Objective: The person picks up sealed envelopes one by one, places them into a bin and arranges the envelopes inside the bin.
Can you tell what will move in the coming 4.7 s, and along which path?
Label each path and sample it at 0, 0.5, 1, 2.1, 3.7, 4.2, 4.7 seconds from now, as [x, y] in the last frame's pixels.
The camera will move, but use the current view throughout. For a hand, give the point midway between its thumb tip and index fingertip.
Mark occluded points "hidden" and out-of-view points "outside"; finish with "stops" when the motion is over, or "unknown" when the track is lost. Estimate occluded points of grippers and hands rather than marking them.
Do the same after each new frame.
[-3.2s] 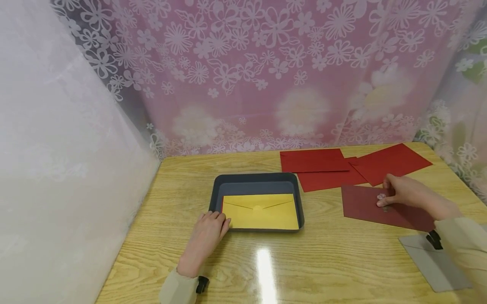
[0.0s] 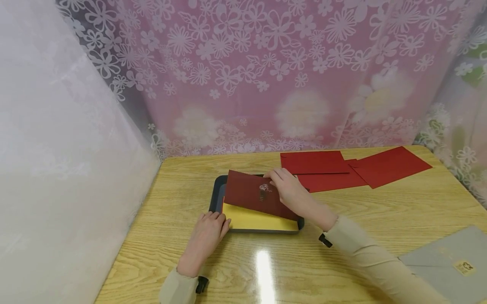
maroon envelope with emblem: [263, 195] [260, 208] [259, 212] stops
gray envelope with gold emblem: [457, 266] [457, 266] [457, 266] [457, 266] hidden [431, 260] [430, 260]
right hand: [274, 180] [272, 191] [285, 194] [381, 200] unknown

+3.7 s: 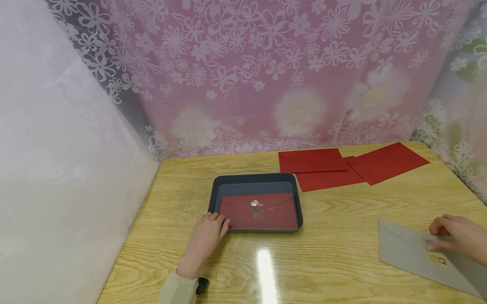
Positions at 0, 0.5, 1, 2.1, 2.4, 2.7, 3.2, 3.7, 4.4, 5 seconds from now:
gray envelope with gold emblem: hidden [429, 256] [428, 256] [417, 233] [411, 226] [395, 214] [361, 200] [315, 188] [267, 184] [261, 202]

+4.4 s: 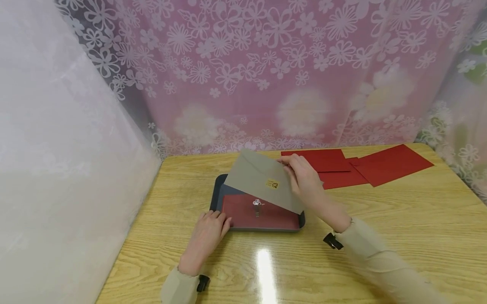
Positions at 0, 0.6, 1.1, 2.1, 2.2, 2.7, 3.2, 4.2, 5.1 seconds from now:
gray envelope with gold emblem: [270, 183] [264, 201] [260, 209] stops
red envelope: [320, 160] [320, 160] [320, 160] [320, 160] [320, 160] [315, 160] [322, 165] [334, 179] [339, 190]
red envelope: [336, 177] [336, 177] [336, 177] [336, 177] [336, 177] [332, 178] [338, 184] [351, 200] [354, 214]
red envelope: [392, 164] [392, 164] [392, 164] [392, 164] [392, 164] [394, 164] [402, 170] [414, 182] [425, 198]
right hand: [285, 165] [272, 185] [275, 193] [331, 173] [334, 173] [337, 177] [344, 183] [360, 199] [362, 216]

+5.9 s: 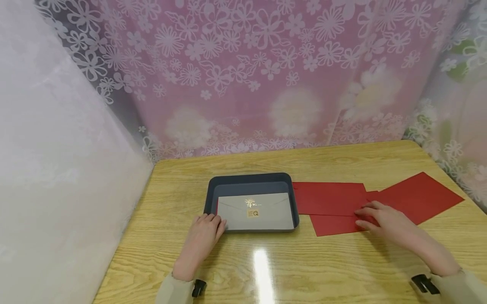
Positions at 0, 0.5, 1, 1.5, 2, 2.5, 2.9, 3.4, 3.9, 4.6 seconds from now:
red envelope: [331, 198] [332, 199] [333, 202] [335, 199] [337, 187] [347, 177] [319, 179] [270, 184] [257, 203] [253, 214]
red envelope: [416, 199] [432, 224] stops
right hand: [360, 219] [333, 188] [329, 193] [330, 183] [328, 169] [335, 157] [315, 159] [279, 167] [261, 185] [275, 192]

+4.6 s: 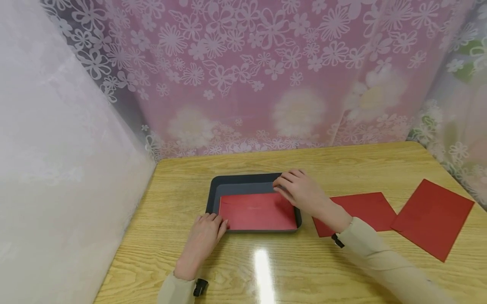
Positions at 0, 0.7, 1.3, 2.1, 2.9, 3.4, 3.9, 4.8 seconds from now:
red envelope: [355, 213] [355, 213] [353, 216] [350, 218] [345, 192] [354, 186] [332, 181] [266, 185]
right hand: [280, 189] [335, 186] [351, 204] [342, 204] [340, 174] [347, 167] [328, 163] [278, 170]

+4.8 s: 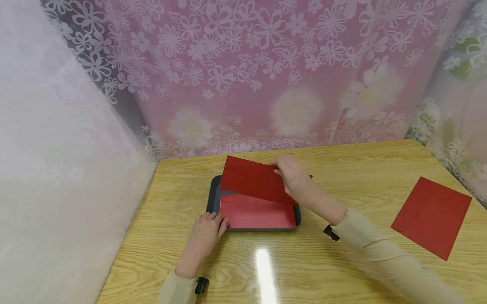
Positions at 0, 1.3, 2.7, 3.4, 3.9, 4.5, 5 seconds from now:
red envelope: [264, 182] [257, 210] stops
red envelope: [432, 215] [432, 215] [432, 215] [427, 218] [416, 218] [408, 222] [401, 225]
right hand: [276, 168] [290, 185] [418, 210] [418, 223] [401, 220] [386, 215] [393, 217]

